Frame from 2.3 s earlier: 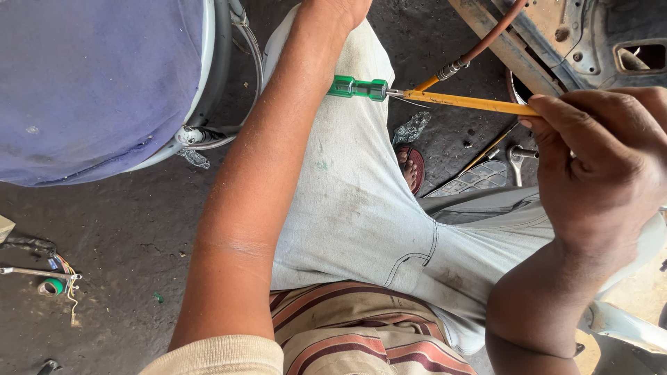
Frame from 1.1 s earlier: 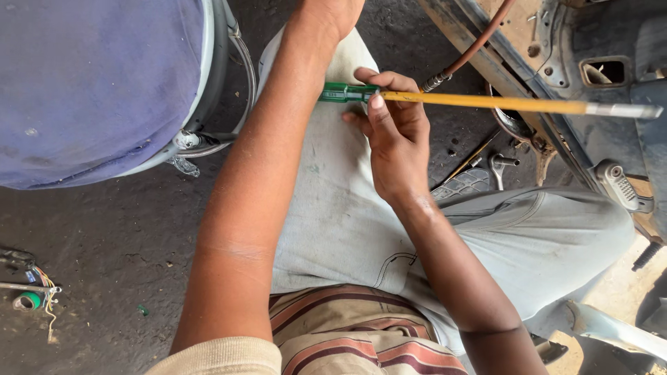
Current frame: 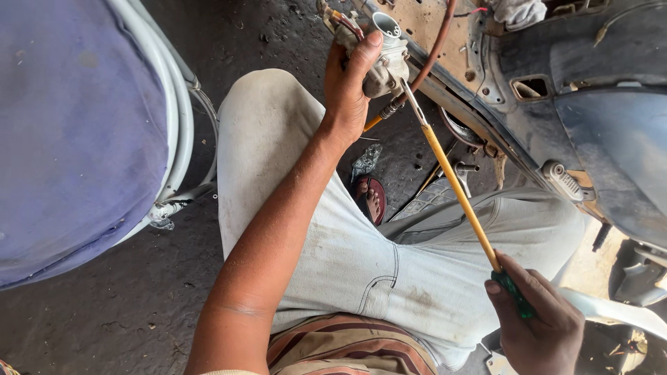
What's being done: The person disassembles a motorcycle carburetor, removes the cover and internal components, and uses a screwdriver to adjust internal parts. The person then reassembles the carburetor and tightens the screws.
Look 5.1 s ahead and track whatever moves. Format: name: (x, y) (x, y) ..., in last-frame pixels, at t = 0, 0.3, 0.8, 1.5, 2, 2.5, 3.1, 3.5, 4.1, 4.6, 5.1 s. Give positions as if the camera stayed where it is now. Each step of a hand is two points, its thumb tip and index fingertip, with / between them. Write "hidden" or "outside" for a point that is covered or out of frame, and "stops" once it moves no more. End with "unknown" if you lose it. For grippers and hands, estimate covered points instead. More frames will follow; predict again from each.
long yellow screwdriver with green handle: (467, 205) (459, 188) (453, 180) (458, 177) (480, 175) stops
left hand: (371, 46)/(375, 30) (365, 46)/(368, 28) (367, 47)/(368, 26) (378, 47)/(371, 28) (381, 50)/(370, 27) (380, 49)/(370, 25) (368, 45)/(362, 15) (377, 47)/(368, 20) (376, 48)/(369, 19) (377, 48)/(370, 22) (379, 51)/(373, 22)
right hand: (489, 283)/(505, 256) (483, 264)/(496, 235) (478, 258)/(491, 228) (488, 255)/(500, 226) (522, 250)/(529, 228) (514, 249)/(517, 247) (511, 248)/(525, 244) (508, 250)/(526, 244) (521, 240)/(529, 241) (528, 234)/(528, 239) (528, 239)/(517, 245)

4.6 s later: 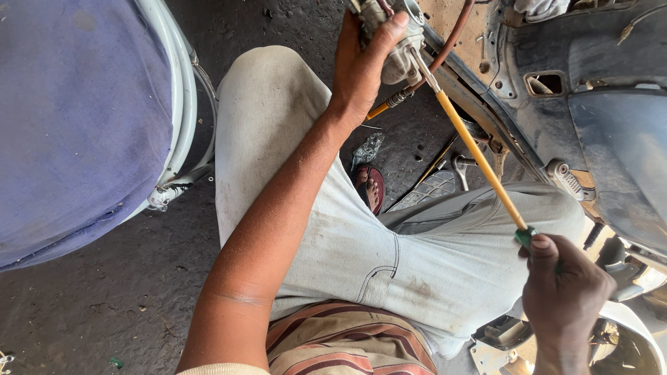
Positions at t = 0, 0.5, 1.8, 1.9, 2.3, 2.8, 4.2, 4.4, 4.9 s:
long yellow screwdriver with green handle: (488, 171) (483, 172) (487, 169) (487, 169) (485, 168) (481, 160) (457, 169) stops
left hand: (395, 31)/(387, 2) (397, 34)/(391, 2) (393, 33)/(383, 5) (393, 31)/(385, 6) (397, 32)/(392, 9) (393, 32)/(385, 13) (367, 24)/(377, 35) (365, 25)/(377, 36) (363, 28)/(372, 34)
right hand: (534, 232)/(532, 237) (532, 237)/(520, 242) (529, 236)/(540, 240) (536, 234)/(533, 241) (517, 240)/(538, 243) (513, 232)/(529, 217) (487, 230)/(500, 206) (487, 228)/(500, 205) (485, 224)/(494, 205)

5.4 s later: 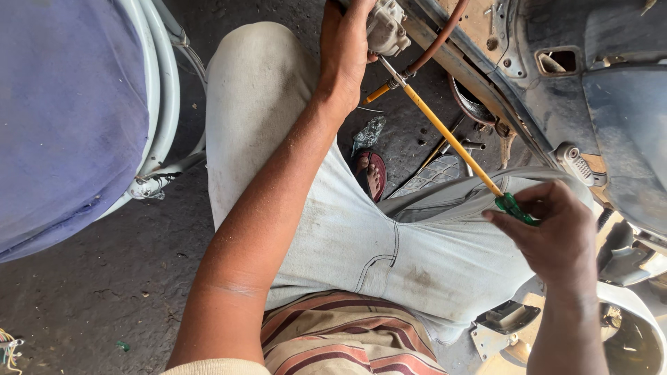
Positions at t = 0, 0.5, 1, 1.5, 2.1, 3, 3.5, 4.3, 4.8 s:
long yellow screwdriver with green handle: (459, 148) (463, 142) (468, 138) (474, 132) (465, 140) (465, 140) (459, 143) (463, 146) (465, 146)
gray metal carburetor: (384, 22) (381, 20) (375, 19) (376, 21) (376, 22) (375, 23) (376, 31) (380, 37) (383, 35)
left hand: outside/(370, 3) outside outside outside outside outside (348, 1)/(367, 13) (360, 11)/(374, 14) (359, 8)/(382, 16)
right hand: (493, 213)/(513, 201) (500, 202)/(534, 200) (508, 190)/(542, 198) (522, 186)/(549, 189) (512, 192)/(525, 193) (506, 195)/(526, 191) (495, 192)/(525, 198) (509, 195)/(524, 208) (507, 203)/(529, 209)

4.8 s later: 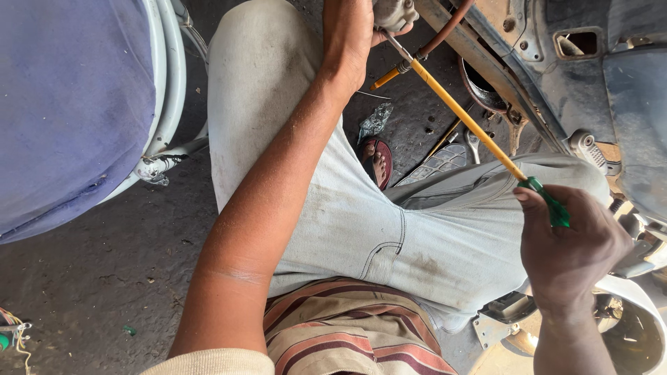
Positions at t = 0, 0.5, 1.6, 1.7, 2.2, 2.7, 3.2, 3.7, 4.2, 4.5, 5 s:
long yellow screwdriver with green handle: (477, 130) (472, 131) (452, 160) (447, 159) (439, 152) (432, 150) (443, 152) (461, 151) (461, 146) stops
gray metal carburetor: (394, 12) (391, 12) (377, 16) (379, 17) (384, 20) (380, 19) (393, 23) (409, 21) (414, 22) stops
left hand: outside outside outside/(356, 26) outside/(356, 26) outside/(367, 26) outside/(371, 25) (380, 8)/(375, 26) (390, 14)/(383, 24) (393, 17)/(388, 21) (394, 17)/(390, 18) (394, 19)/(392, 15)
right hand: (519, 189)/(543, 195) (502, 190)/(535, 202) (488, 236)/(498, 215) (484, 234)/(493, 217) (480, 230)/(491, 211) (470, 230)/(480, 209) (489, 236)/(493, 217) (500, 226)/(508, 224) (497, 229)/(521, 228) (513, 215)/(514, 219) (504, 226)/(522, 226)

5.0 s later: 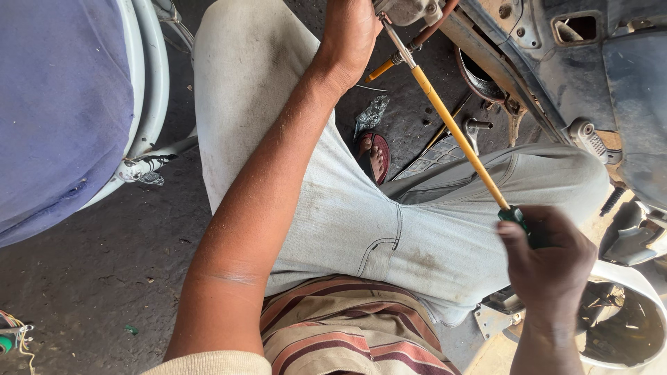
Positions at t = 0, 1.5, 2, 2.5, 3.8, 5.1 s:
long yellow screwdriver with green handle: (461, 138) (464, 126) (471, 125) (456, 121) (442, 136) (447, 133)
gray metal carburetor: (406, 9) (414, 2) outside outside outside (388, 4)
left hand: (384, 7)/(382, 3) outside outside outside outside outside
right hand: (499, 218)/(518, 218) (497, 196)/(515, 197) (502, 188)/(524, 183) (495, 185)/(515, 184) (504, 190)/(483, 220) (488, 200)/(493, 193)

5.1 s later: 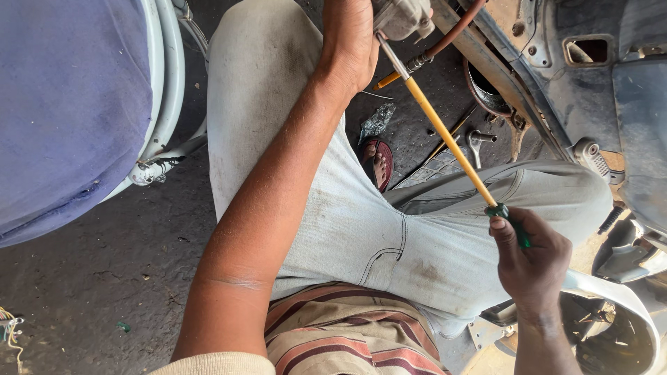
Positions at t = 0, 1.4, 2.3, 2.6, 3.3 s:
long yellow screwdriver with green handle: (453, 147) (506, 166) (486, 128) (490, 143) (491, 144)
right hand: (491, 216)/(496, 209) (526, 251)/(539, 232) (516, 222)/(531, 203) (525, 238)/(515, 214) (531, 228)/(521, 232)

